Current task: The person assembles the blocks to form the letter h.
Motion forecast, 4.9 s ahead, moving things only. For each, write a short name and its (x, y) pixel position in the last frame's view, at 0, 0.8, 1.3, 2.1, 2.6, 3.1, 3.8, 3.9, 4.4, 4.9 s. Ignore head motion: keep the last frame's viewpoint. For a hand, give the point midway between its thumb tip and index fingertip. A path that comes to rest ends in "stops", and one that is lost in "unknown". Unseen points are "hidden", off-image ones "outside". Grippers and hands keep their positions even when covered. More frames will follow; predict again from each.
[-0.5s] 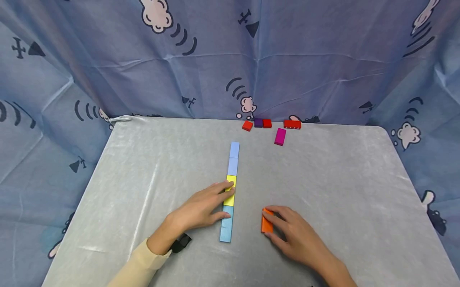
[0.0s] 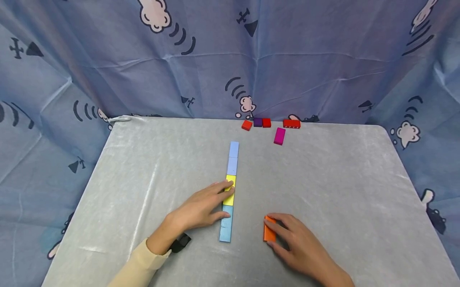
right hand: (272, 231) (273, 233) (274, 234) (273, 235) (276, 232) (276, 228) (277, 213) (278, 210) (275, 195) (275, 182)

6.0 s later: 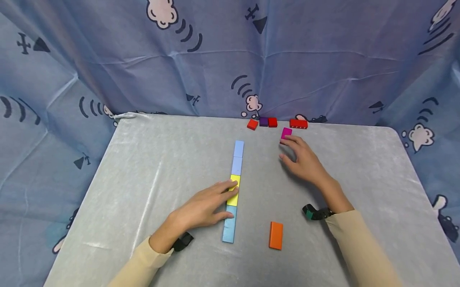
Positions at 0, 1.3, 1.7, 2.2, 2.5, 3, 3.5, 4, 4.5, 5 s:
magenta rectangular block: (286, 136) (285, 140) (283, 145) (280, 155) (280, 161) (278, 169) (277, 180) (278, 190) (278, 199) (279, 203)
right hand: (288, 149) (289, 142) (288, 146) (285, 155) (284, 161) (281, 171) (280, 182) (281, 193) (281, 203) (283, 207)

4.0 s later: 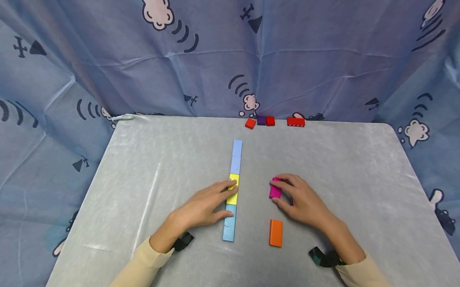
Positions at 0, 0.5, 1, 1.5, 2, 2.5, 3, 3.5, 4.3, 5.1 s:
magenta rectangular block: (276, 188) (277, 197) (278, 201) (278, 204) (277, 206) stops
right hand: (279, 191) (280, 200) (281, 204) (281, 208) (281, 210) (281, 212) (279, 219) (278, 227) stops

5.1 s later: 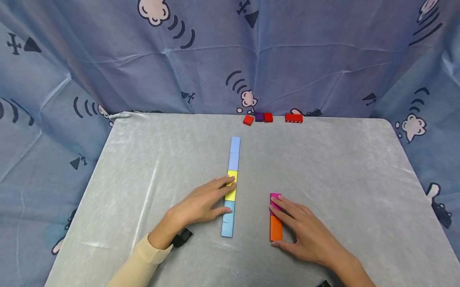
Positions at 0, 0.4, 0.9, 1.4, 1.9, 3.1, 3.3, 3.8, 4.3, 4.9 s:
right hand: (278, 225) (278, 225) (278, 225) (280, 215) (280, 209) (276, 186) (276, 183) (273, 171) (269, 161) (265, 147)

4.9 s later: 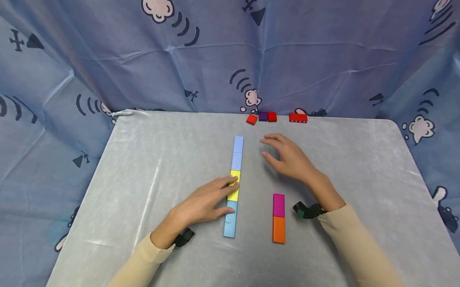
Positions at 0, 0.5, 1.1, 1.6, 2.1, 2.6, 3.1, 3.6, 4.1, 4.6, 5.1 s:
small red square block: (252, 120) (252, 120) (252, 120) (251, 122) (253, 129) (262, 138) (265, 145) (268, 158) (274, 175) (278, 184) (279, 187)
right hand: (269, 148) (263, 137) (255, 126) (255, 125) (258, 133) (266, 141) (270, 146) (274, 159) (280, 176) (283, 186) (285, 189)

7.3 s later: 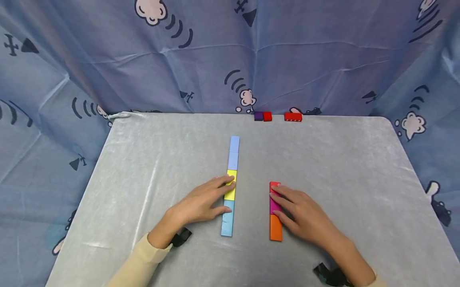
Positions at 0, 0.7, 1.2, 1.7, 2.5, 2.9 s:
left hand: (241, 196) (240, 196) (242, 197) (255, 183) (280, 153) (294, 137)

